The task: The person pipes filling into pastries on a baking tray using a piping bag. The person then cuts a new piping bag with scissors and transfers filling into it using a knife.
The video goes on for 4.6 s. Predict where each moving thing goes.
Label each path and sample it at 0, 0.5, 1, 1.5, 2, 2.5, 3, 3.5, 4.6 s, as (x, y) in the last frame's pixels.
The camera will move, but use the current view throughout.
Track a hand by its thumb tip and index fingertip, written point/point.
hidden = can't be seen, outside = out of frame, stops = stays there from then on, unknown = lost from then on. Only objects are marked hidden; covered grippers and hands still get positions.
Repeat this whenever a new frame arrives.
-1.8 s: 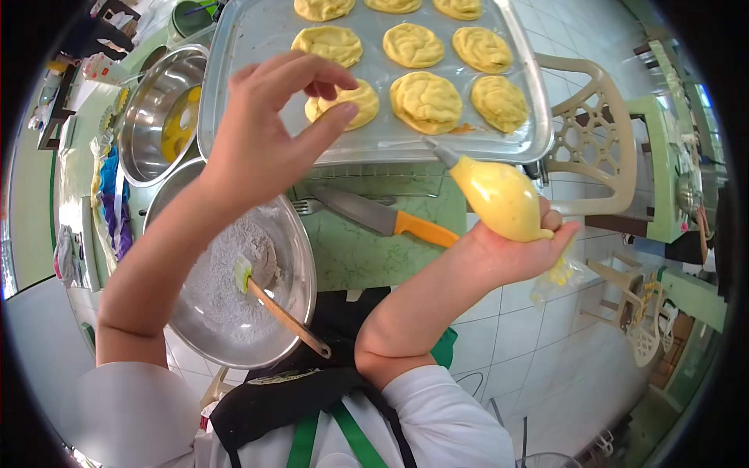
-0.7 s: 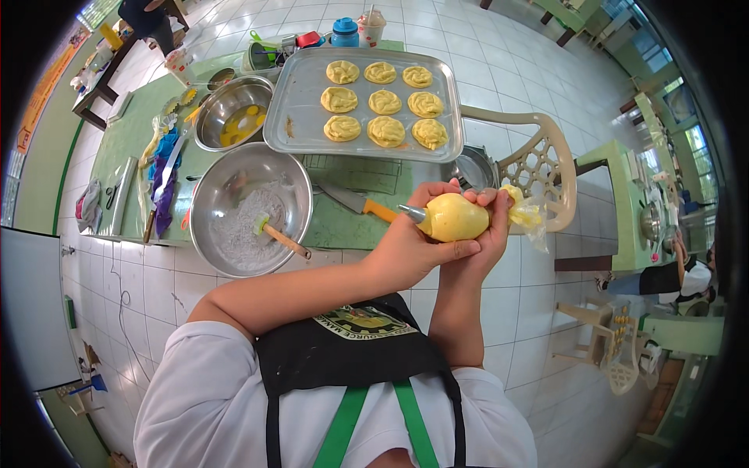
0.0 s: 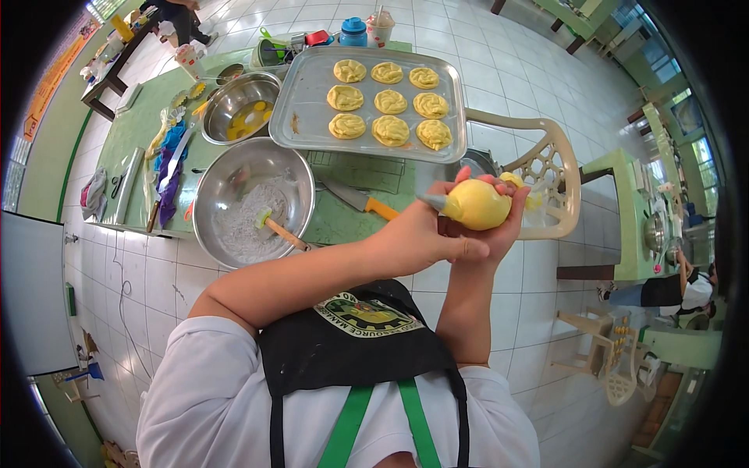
piping bag with yellow filling: (479, 204) (474, 167) (430, 114) (387, 98) (386, 95) (374, 88) (370, 87) (375, 86) (435, 67)
left hand: (483, 241)/(475, 204) (339, 100)/(339, 95) (347, 105)/(349, 98) (347, 102)/(348, 95) (351, 100)/(351, 94) (344, 95)/(344, 86) (344, 94)/(343, 85) (347, 95)/(345, 88) (427, 65)/(425, 39)
right hand: (532, 193)/(512, 195) (516, 156)/(500, 158) (477, 107)/(460, 106) (424, 82)/(418, 90) (422, 83)/(421, 89) (410, 73)/(418, 81) (405, 72)/(420, 77) (409, 72)/(422, 74) (454, 28)/(430, 16)

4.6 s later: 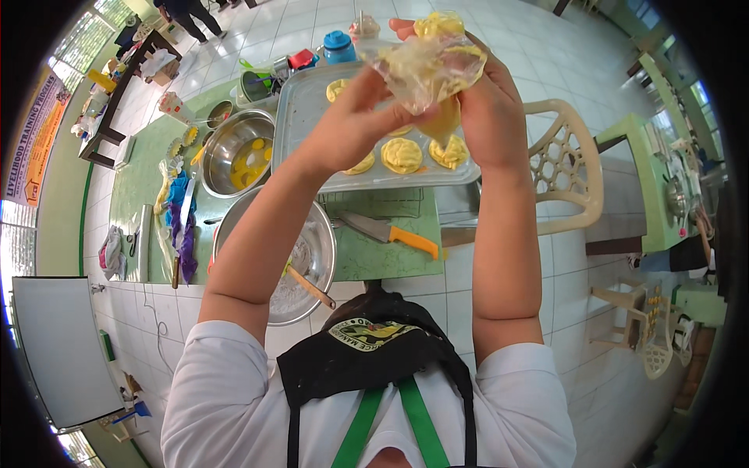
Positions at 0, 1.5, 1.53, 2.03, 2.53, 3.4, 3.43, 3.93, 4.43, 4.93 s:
piping bag with yellow filling: (438, 99) (426, 199) (428, 194) (451, 129) (428, 121) (380, 114) (379, 113) (373, 112) (371, 109) (369, 120)
left hand: (429, 103)/(417, 59) (352, 15)/(328, 24) (361, 40)/(340, 43) (388, 93)/(388, 72) (347, 130)/(349, 123) (346, 118)/(340, 112) (346, 117)/(340, 112) (347, 114)/(343, 111) (365, 127)/(375, 99) (366, 125)/(372, 96)
right hand: (453, 47)/(418, 32) (454, 119)/(429, 148) (460, 118)/(432, 130) (519, 86)/(498, 81) (501, 103)/(471, 102) (444, 95)/(430, 94) (443, 94)/(429, 94) (434, 89)/(425, 93) (429, 87)/(412, 86) (429, 81)/(408, 81)

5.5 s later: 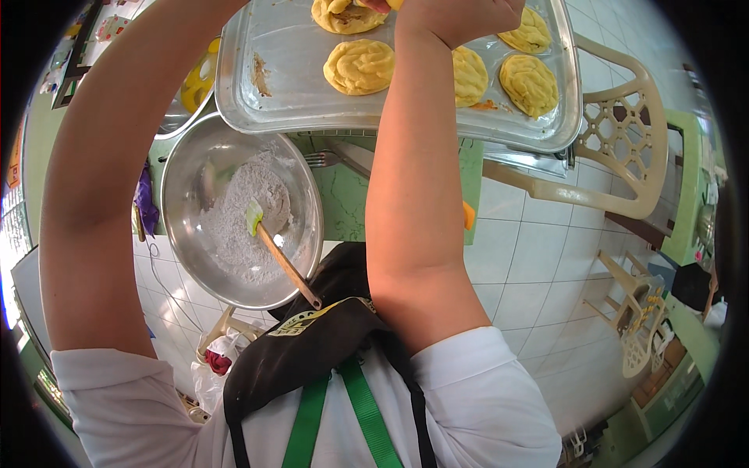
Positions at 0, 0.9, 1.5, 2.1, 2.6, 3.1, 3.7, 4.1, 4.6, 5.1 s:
piping bag with yellow filling: (396, 4) (458, 6) (490, 12) (594, 81) (679, 243) (684, 300) (675, 349) (675, 353) (670, 277) (564, 367)
left hand: (385, 11)/outside (377, 12)/outside (362, 7)/outside (516, 41)/(501, 9) (630, 333)/(648, 326) (621, 402)/(645, 397) (595, 441)/(613, 440) (597, 428)/(617, 421) (590, 394)/(612, 389) (533, 397)/(588, 313)
right hand: outside outside (600, 63)/(564, 40) (676, 143)/(652, 133) (697, 217)/(680, 231) (696, 248)/(690, 260) (700, 293)/(690, 310) (700, 312)/(685, 324) (698, 311)/(683, 324) (648, 369)/(618, 362)

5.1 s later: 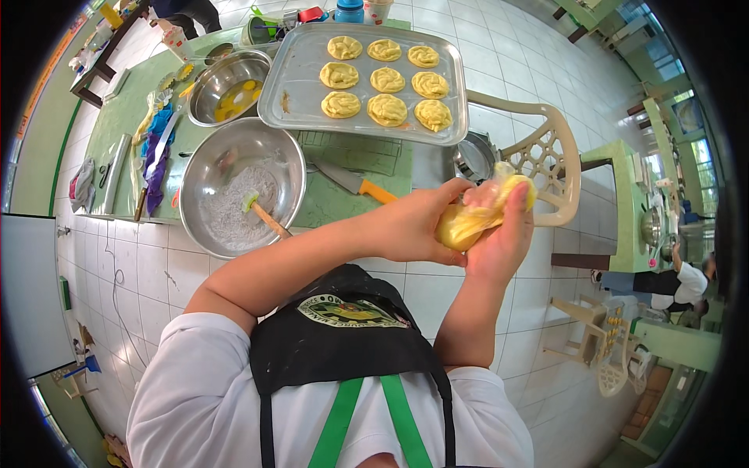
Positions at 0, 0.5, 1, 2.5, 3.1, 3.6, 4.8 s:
piping bag with yellow filling: (472, 220) (444, 237) (412, 227) (421, 147) (424, 86) (385, 65) (371, 60)
left hand: (464, 263)/(476, 192) (460, 221)/(466, 196) (421, 227)/(408, 210) (467, 64)/(454, 92) (339, 82)/(343, 72) (339, 71)/(346, 62) (372, 74)/(368, 66)
right hand: (532, 188)/(506, 196) (441, 219)/(434, 206) (423, 229)/(422, 222) (441, 120)/(421, 136) (482, 89)/(453, 87) (440, 57)/(410, 60) (420, 47)/(399, 58)

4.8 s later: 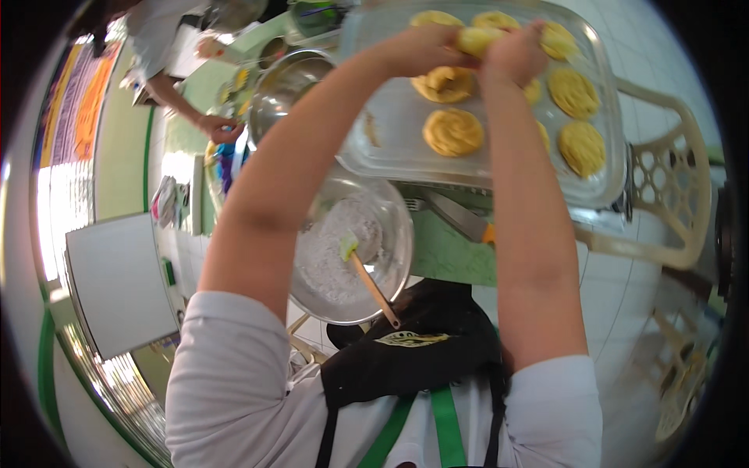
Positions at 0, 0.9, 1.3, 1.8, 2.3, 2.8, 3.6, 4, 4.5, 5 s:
piping bag with yellow filling: (477, 42) (470, 46) (472, 44) (458, 41) (457, 47) (445, 39) outside (605, 83) (461, 462) (426, 449)
left hand: (486, 69)/(475, 51) (444, 85)/(446, 52) (435, 77)/(439, 54) (453, 69)/(449, 39) (452, 68)/(451, 37) (447, 64)/(444, 37) outside unknown
right hand: (546, 24)/(516, 36) (537, 15)/(495, 28) (493, 2)/(503, 27) (474, 14)/(500, 23) (455, 14)/(468, 22) (457, 8)/(472, 4) outside unknown

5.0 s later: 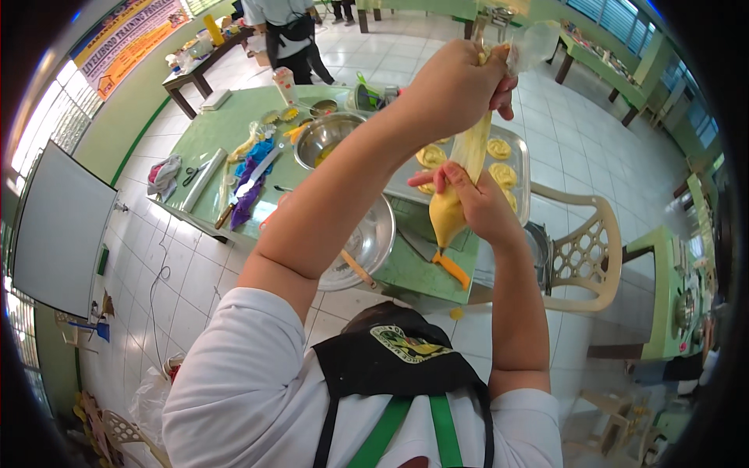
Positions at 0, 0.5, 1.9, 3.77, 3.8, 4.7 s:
piping bag with yellow filling: (452, 201) (495, 178) (453, 145) (441, 138) (438, 137) (487, 140)
left hand: (509, 46)/(499, 93) (473, 134)/(474, 114) (440, 155)/(437, 150) (427, 151)/(438, 136) (428, 150)/(440, 134) (438, 160)/(445, 143)
right hand: (451, 157)/(446, 188) (534, 155)/(518, 167) (491, 128)/(473, 133) (469, 103)/(459, 121) (467, 102)/(457, 122) (515, 119)/(510, 130)

